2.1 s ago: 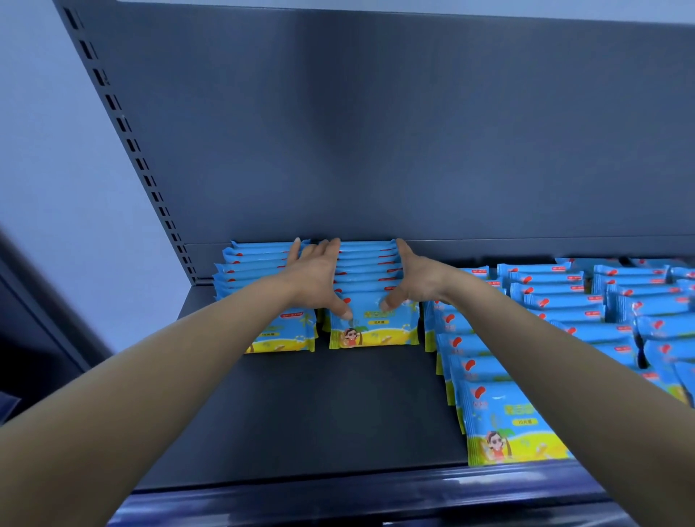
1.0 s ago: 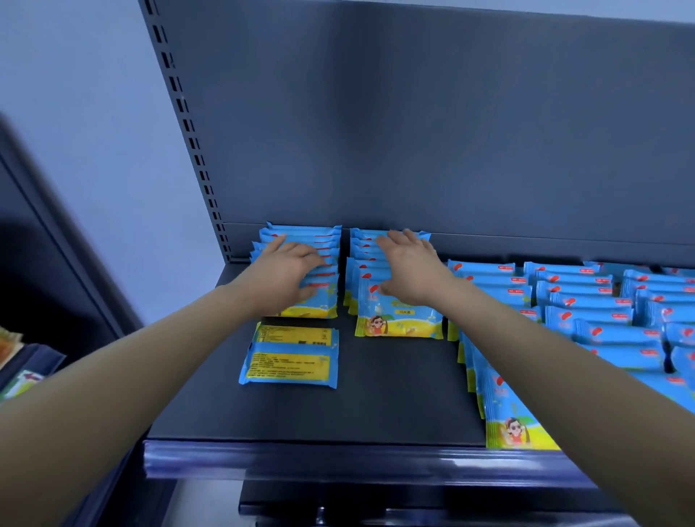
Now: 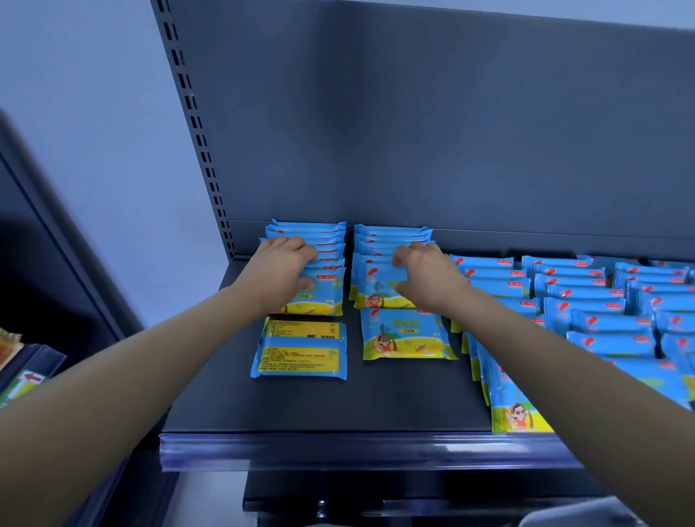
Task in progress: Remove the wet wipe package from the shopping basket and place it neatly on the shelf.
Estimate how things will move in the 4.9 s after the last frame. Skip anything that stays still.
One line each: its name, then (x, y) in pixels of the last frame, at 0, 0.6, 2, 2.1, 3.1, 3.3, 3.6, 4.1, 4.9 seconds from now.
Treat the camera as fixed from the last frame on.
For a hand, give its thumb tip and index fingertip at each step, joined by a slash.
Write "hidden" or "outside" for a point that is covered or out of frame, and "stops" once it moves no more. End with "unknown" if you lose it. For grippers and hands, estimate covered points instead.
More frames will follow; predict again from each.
blue and yellow wet wipe pack: (300, 348) (300, 348) (312, 304) (313, 303) (292, 300) stops
blue and yellow wet wipe pack: (406, 334) (406, 334) (399, 303) (399, 301) (402, 302) (403, 301) (403, 298) (405, 299) (423, 294)
row of blue wet wipe packs: (389, 264) (388, 264) (391, 256) (391, 256) (398, 260) (399, 261) (399, 259) (400, 258) (405, 254)
row of blue wet wipe packs: (494, 321) (494, 321) (494, 321) (494, 321) (494, 321) (494, 321) (494, 321) (494, 321) (515, 324)
left hand: (316, 278)/(317, 252) (322, 285)/(323, 272) (304, 297)/(305, 260) (310, 298)/(308, 258) (379, 292)/(364, 248) (378, 289)/(369, 235) (378, 286)/(368, 239) (389, 289)/(379, 237) (523, 385)/(495, 313)
right hand: (402, 280)/(398, 259) (408, 268)/(379, 248) (398, 282)/(376, 268) (398, 280)/(378, 265) (425, 288)/(431, 263) (426, 286)/(435, 260) (425, 286)/(436, 269) (458, 270)/(456, 244) (485, 301)/(469, 260)

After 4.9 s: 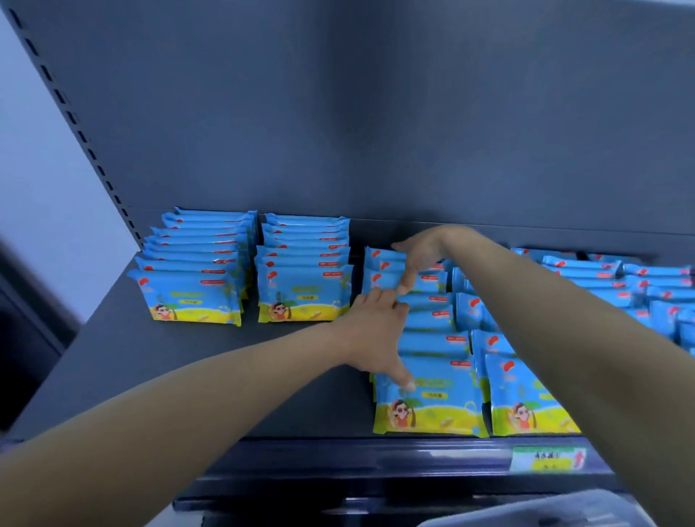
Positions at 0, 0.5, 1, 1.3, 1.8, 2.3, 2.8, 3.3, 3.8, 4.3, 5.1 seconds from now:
blue and yellow wet wipe pack: (305, 294) (305, 294) (305, 294) (305, 294) (305, 294) (305, 294) (305, 294) (305, 294) (305, 294) (305, 294) (304, 334)
row of blue wet wipe packs: (418, 321) (418, 310) (420, 300) (414, 280) (411, 269) (410, 256) (406, 256) (401, 255) (404, 255) (400, 256) (393, 256)
blue and yellow wet wipe pack: (430, 397) (423, 383) (420, 362) (410, 335) (408, 321) (411, 288) (411, 298) (406, 292) (413, 290) (403, 294) (403, 290)
left hand: (415, 386)/(404, 308) (416, 371)/(405, 299) (415, 349)/(408, 283) (404, 316)/(399, 269) (397, 303)/(397, 252) (390, 273)/(395, 237) (398, 303)/(403, 250) (395, 295)/(385, 226) (406, 293)/(389, 228) (407, 288)/(387, 224) (327, 342)/(317, 306)
right hand: (398, 296)/(395, 251) (396, 298)/(397, 290) (396, 282)/(392, 256) (394, 251)/(388, 235) (404, 233)/(394, 221) (411, 198)/(410, 210) (404, 218)/(408, 221) (427, 220)/(425, 222) (431, 218)/(420, 217) (412, 294)/(406, 229) (420, 293)/(401, 229)

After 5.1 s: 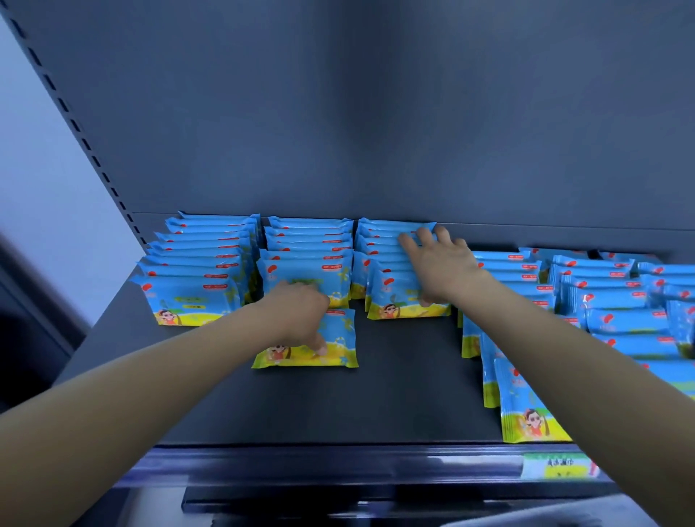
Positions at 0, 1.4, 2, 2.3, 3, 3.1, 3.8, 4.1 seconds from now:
blue and yellow wet wipe pack: (307, 340) (302, 296) (294, 294) stops
row of blue wet wipe packs: (505, 324) (505, 324) (505, 324) (505, 324) (505, 324) (505, 324) (523, 326) (535, 324)
left hand: (331, 348)/(321, 311) (358, 297)/(358, 242) (382, 297)/(369, 244) (388, 304)/(367, 248) (464, 318)/(465, 259) (478, 334)/(483, 275) (541, 404)/(527, 319) (547, 413)/(518, 323)
right hand: (425, 297)/(405, 231) (424, 289)/(438, 247) (416, 291)/(432, 245) (429, 289)/(439, 247) (499, 270)/(499, 238) (521, 286)/(519, 252) (551, 306)/(541, 264) (553, 308)/(538, 264)

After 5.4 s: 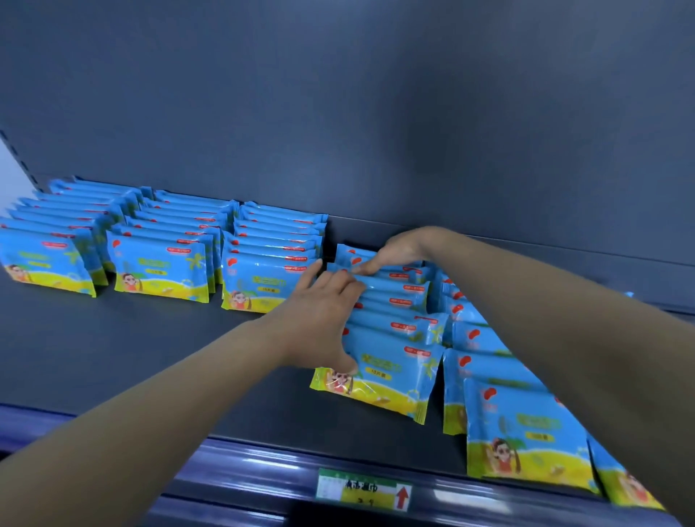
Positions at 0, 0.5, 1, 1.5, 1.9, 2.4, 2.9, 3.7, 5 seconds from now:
row of blue wet wipe packs: (386, 304) (383, 283) (381, 263) (378, 267) (375, 263) (374, 259) (376, 259) (378, 258) (382, 261)
blue and yellow wet wipe pack: (380, 372) (388, 338) (385, 309) (381, 311) (377, 317) (380, 307) stops
left hand: (364, 365)/(371, 278) (373, 332)/(363, 272) (370, 314)/(365, 238) (364, 316)/(350, 240) (357, 324)/(336, 235) (362, 321)/(349, 258) (358, 315)/(339, 258) (358, 314)/(352, 266) (359, 312)/(361, 251)
right hand: (347, 273)/(378, 282) (358, 259)/(374, 243) (386, 247)/(394, 226) (381, 292)/(385, 239) (392, 243)/(399, 224) (413, 235)/(408, 236) (420, 248)/(419, 248) (441, 250)/(431, 253) (419, 224)/(405, 226)

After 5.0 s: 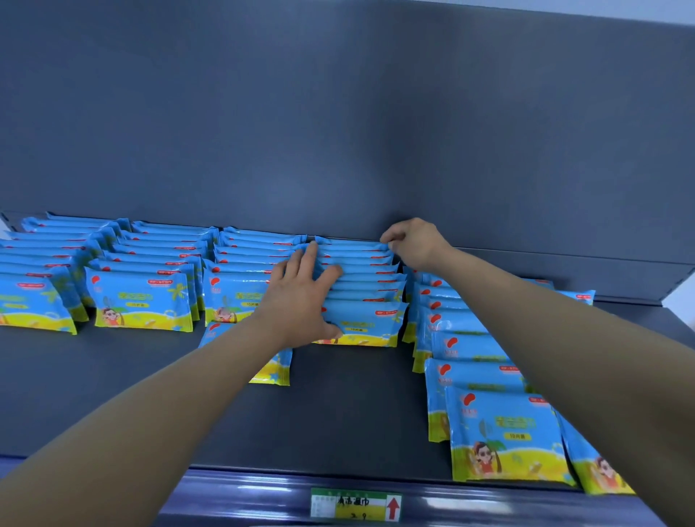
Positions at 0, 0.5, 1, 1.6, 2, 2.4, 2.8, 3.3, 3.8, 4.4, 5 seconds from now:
blue and yellow wet wipe pack: (255, 356) (255, 356) (255, 356) (255, 356) (255, 356) (255, 356) (255, 356) (233, 356) hidden hidden hidden
row of blue wet wipe packs: (361, 279) (358, 277) (359, 278) (352, 278) (353, 278) (354, 278) (354, 287) (347, 290) stops
blue and yellow wet wipe pack: (361, 324) (361, 324) (361, 323) (351, 323) (336, 326) (335, 323) (276, 344) (254, 360) (254, 316) (262, 315) (263, 316)
left hand: (342, 329)/(340, 269) (343, 325)/(345, 255) (343, 323)/(343, 254) (332, 319)/(323, 284) (309, 324)/(299, 302) (307, 331)/(287, 312) (252, 347)/(239, 322) (241, 373)/(240, 314) (225, 315)/(233, 283) (234, 307)/(243, 270) (254, 322)/(253, 268)
right hand: (394, 239)/(382, 241) (402, 241)/(394, 249) (407, 234)/(400, 235) (371, 293)/(365, 287) (380, 289)/(378, 291) (386, 293)/(384, 292) (380, 293)/(378, 280) (336, 308)/(334, 279) (342, 304)/(334, 278) (353, 294)/(332, 278) (366, 279)/(357, 267)

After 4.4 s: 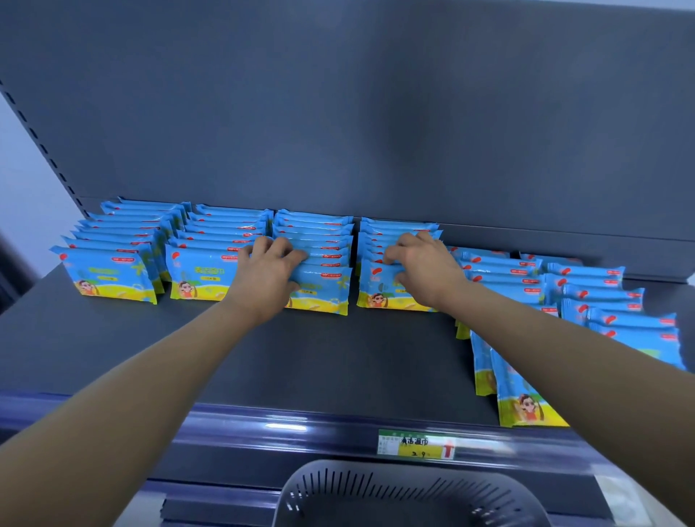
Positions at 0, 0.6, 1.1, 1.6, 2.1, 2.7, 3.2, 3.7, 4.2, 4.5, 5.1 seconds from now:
blue and yellow wet wipe pack: (313, 290) (315, 291) (288, 287) stops
row of blue wet wipe packs: (508, 342) (508, 342) (508, 342) (508, 342) (510, 332) (500, 318) (498, 317) (504, 313) (500, 297) (485, 271) (489, 274)
left hand: (296, 280)/(303, 247) (314, 293)/(313, 245) (377, 287)/(374, 238) (375, 277)/(371, 243) (522, 362)/(505, 288) (526, 362)/(511, 292) (519, 353)/(508, 288) (515, 350)/(505, 286) (512, 340)/(498, 289) (496, 296)/(488, 261) (508, 298)/(487, 243)
right hand: (403, 269)/(382, 255) (417, 255)/(407, 244) (427, 275)/(440, 251) (429, 274)/(438, 243) (507, 276)/(507, 250) (486, 269)/(488, 246) (471, 267)/(489, 266) (468, 268)/(497, 276) (482, 268)/(493, 254) (489, 239)/(480, 222) (504, 240)/(497, 235)

